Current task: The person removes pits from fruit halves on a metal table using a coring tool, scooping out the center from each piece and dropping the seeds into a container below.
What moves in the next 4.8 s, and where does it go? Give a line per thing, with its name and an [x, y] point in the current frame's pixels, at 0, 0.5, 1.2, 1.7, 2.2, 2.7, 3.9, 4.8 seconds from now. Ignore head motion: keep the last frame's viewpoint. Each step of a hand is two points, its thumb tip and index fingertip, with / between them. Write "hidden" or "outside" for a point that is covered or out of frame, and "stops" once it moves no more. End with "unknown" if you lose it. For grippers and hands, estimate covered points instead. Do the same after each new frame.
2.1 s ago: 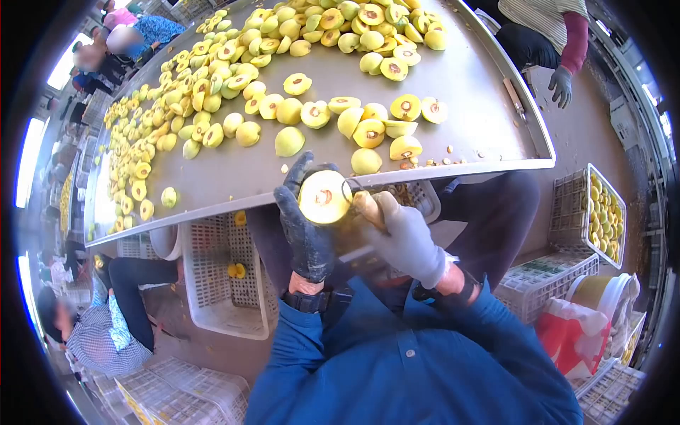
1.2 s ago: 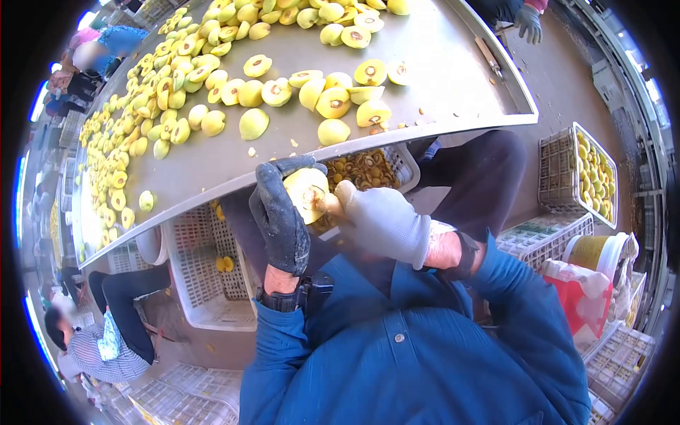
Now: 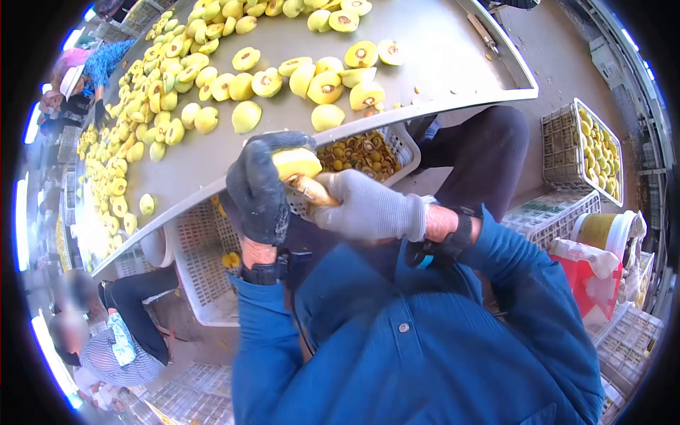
wooden-handled coring tool: [309, 188] [302, 185] [306, 193] [298, 197] [317, 199] hidden hidden [285, 166]
yellow peach half: [295, 165] [284, 160] [277, 178] [258, 183] [235, 194] [204, 275] hidden hidden
yellow-green peach half: [246, 117] [246, 117] [246, 117] [246, 117] [246, 117] [246, 117] [246, 117] [256, 167]
left hand: [258, 143]/[291, 143] [240, 148]/[275, 137] [233, 171]/[273, 156] [222, 182]/[249, 159] [209, 189]/[221, 173] [209, 273]/[201, 272] [224, 138]/[206, 120] [254, 148]/[237, 133]
right hand: [311, 220]/[313, 209] [316, 209]/[318, 199] [312, 213]/[318, 199] [296, 207]/[295, 195] [320, 210]/[313, 194] [367, 147]/[366, 140] [405, 148]/[396, 145] [293, 190]/[305, 168]

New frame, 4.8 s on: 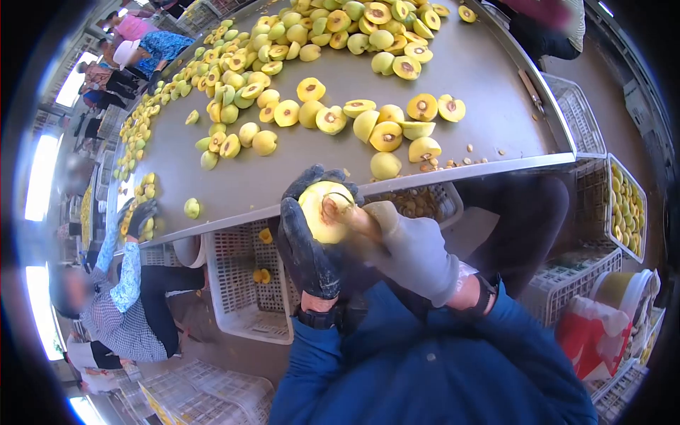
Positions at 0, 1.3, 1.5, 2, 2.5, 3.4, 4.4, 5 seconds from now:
wooden-handled coring tool: [354, 216] [359, 250] [360, 259] [364, 258] [365, 239] hidden [363, 156] [363, 231]
yellow-green peach half: [325, 210] [340, 228] [341, 234] [348, 233] [331, 208] hidden hidden hidden
yellow peach half: [287, 113] [287, 113] [287, 113] [287, 113] [287, 113] [287, 113] [333, 184] [341, 219]
left hand: [333, 199]/[312, 176] [292, 222]/[327, 199] [302, 228]/[338, 205] [299, 228]/[349, 205] [304, 208]/[328, 186] [214, 201]/[202, 193] [341, 193]/[330, 165] [294, 208]/[323, 174]
right hand: [357, 238]/[372, 221] [367, 269]/[372, 249] [358, 281]/[365, 265] [364, 284]/[358, 268] [367, 253]/[374, 242] [402, 255]/[409, 246] [357, 173]/[369, 152] [373, 257]/[385, 241]

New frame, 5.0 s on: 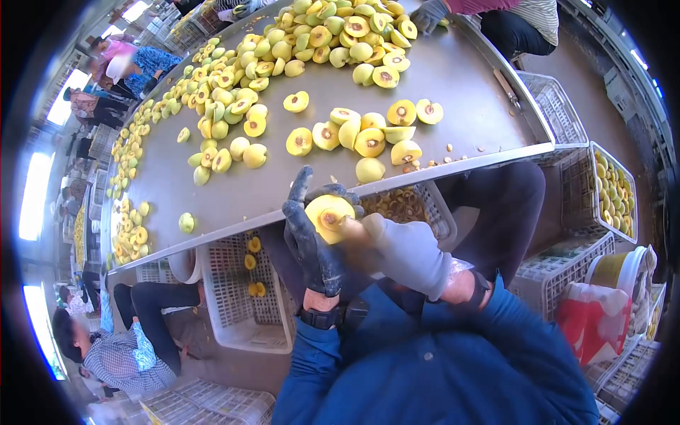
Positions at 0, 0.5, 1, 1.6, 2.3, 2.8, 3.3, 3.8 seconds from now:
wooden-handled coring tool: [351, 227] [352, 243] [375, 231] [387, 220] [354, 181] [354, 223] [356, 232] [368, 257]
yellow peach half: [329, 217] [335, 220] [320, 207] hidden hidden hidden hidden hidden
yellow peach half: [300, 141] [300, 141] [300, 141] [300, 141] [326, 197] [331, 207] [339, 214] [357, 238]
left hand: [286, 206]/[311, 177] [307, 215]/[322, 180] [286, 195]/[304, 167] [280, 154]/[269, 138] [294, 189]/[314, 170] [299, 209]/[321, 188] [317, 213]/[326, 194] [318, 231]/[347, 214]
right hand: [362, 252]/[371, 236] [356, 265]/[360, 250] [393, 253]/[384, 272] [392, 236]/[393, 217] [345, 198]/[346, 191] [358, 245]/[369, 233] [365, 258]/[375, 242] [372, 274]/[375, 266]

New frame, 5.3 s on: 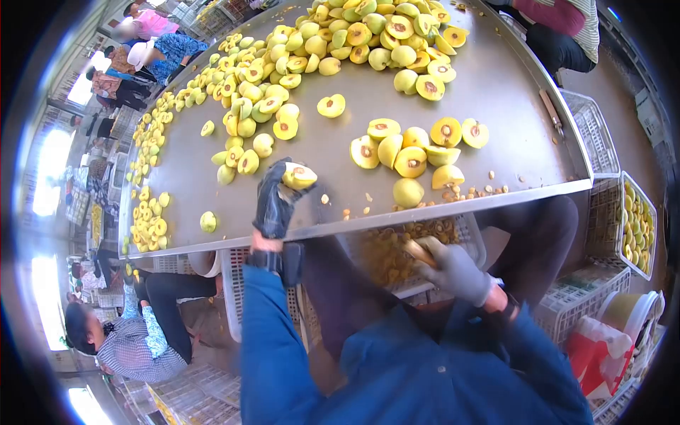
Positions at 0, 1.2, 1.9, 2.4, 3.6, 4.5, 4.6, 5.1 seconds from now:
wooden-handled coring tool: [419, 252] [402, 290] [400, 290] [397, 274] [392, 296] [376, 273] [396, 260] [421, 266]
yellow peach half: [299, 176] [389, 273] [387, 273] [348, 228] [379, 261] [354, 288] [302, 291] hidden
left hand: [283, 171]/[287, 162] [356, 262]/[378, 231] [347, 263]/[378, 232] [318, 220]/[337, 198] [339, 294]/[347, 241] [360, 280]/[350, 262] [278, 287]/[279, 266] [290, 125]/[273, 118]
right hand: [414, 267]/[419, 252] [400, 314]/[396, 301] [400, 314]/[389, 305] [403, 282]/[412, 268] [405, 300]/[408, 280] [375, 281]/[377, 271] [400, 271]/[400, 256] [421, 276]/[427, 266]

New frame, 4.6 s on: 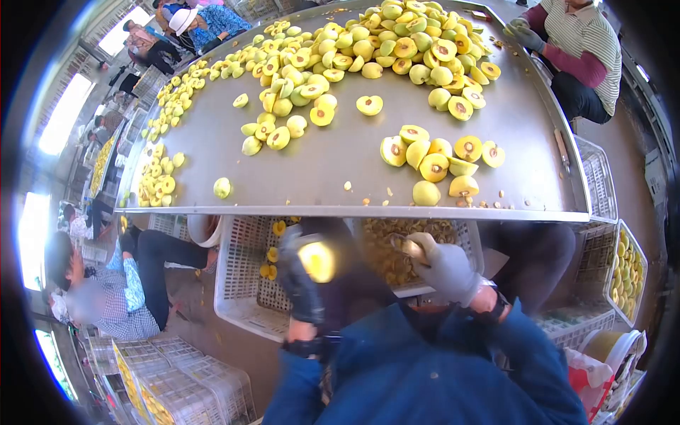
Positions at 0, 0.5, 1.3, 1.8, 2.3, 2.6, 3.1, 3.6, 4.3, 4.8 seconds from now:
wooden-handled coring tool: [410, 248] [428, 263] [416, 231] [412, 257] [416, 256] [411, 265] [412, 265] [417, 259] [437, 264] [432, 207]
yellow peach half: [322, 115] [323, 114] [381, 228] [398, 247] [404, 236] [397, 246] [410, 243] [373, 221] hidden hidden
yellow peach half: [393, 151] [393, 151] [393, 151] [393, 151] [393, 151] [393, 151] [393, 151] [393, 151] [392, 148] [407, 207]
left hand: [295, 252]/[297, 233] [327, 113]/[312, 104] [379, 225]/[385, 202] [379, 225]/[403, 217] [395, 218]/[407, 214] [389, 233]/[398, 221] [402, 219]/[418, 224] [338, 208]/[371, 193] [394, 146]/[388, 131] [417, 213]/[401, 183]
right hand: [412, 259]/[415, 245] [427, 272]/[433, 264] [399, 245]/[405, 240] [418, 272]/[432, 265] [416, 278]/[423, 266] [411, 289]/[408, 273] [415, 283]/[417, 269] [425, 273]/[424, 262] [438, 272]/[446, 267] [422, 213]/[412, 215]

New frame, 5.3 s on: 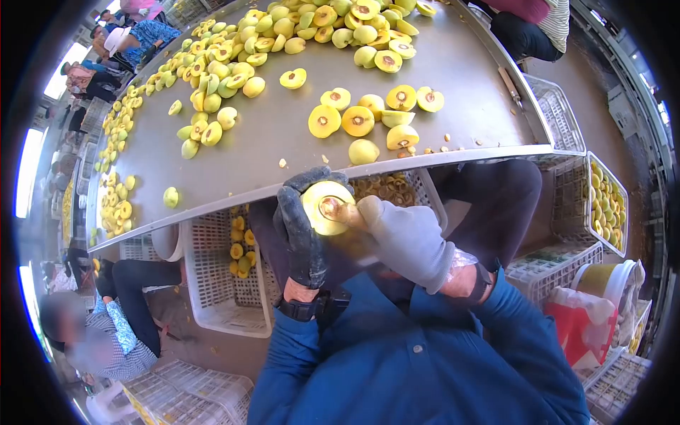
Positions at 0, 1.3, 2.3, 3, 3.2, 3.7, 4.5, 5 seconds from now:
wooden-handled coring tool: [347, 214] [356, 215] [344, 209] [344, 220] [347, 227] [350, 224] [341, 223] [328, 224]
yellow peach half: [327, 207] [336, 196] [345, 195] [347, 204] [346, 208] [359, 204] [334, 203] [318, 205]
left hand: [295, 200]/[305, 174] [323, 190]/[313, 163] [317, 186]/[321, 166] [315, 187]/[323, 163] [316, 189]/[330, 171] [335, 183]/[348, 176] [295, 185]/[327, 180] [287, 199]/[315, 185]
right hand: [353, 227]/[370, 220] [356, 234]/[372, 225] [349, 232]/[361, 219] [346, 244]/[341, 238] [356, 249]/[355, 237] [361, 245]/[366, 233] [346, 243]/[350, 235] [339, 239]/[345, 226]

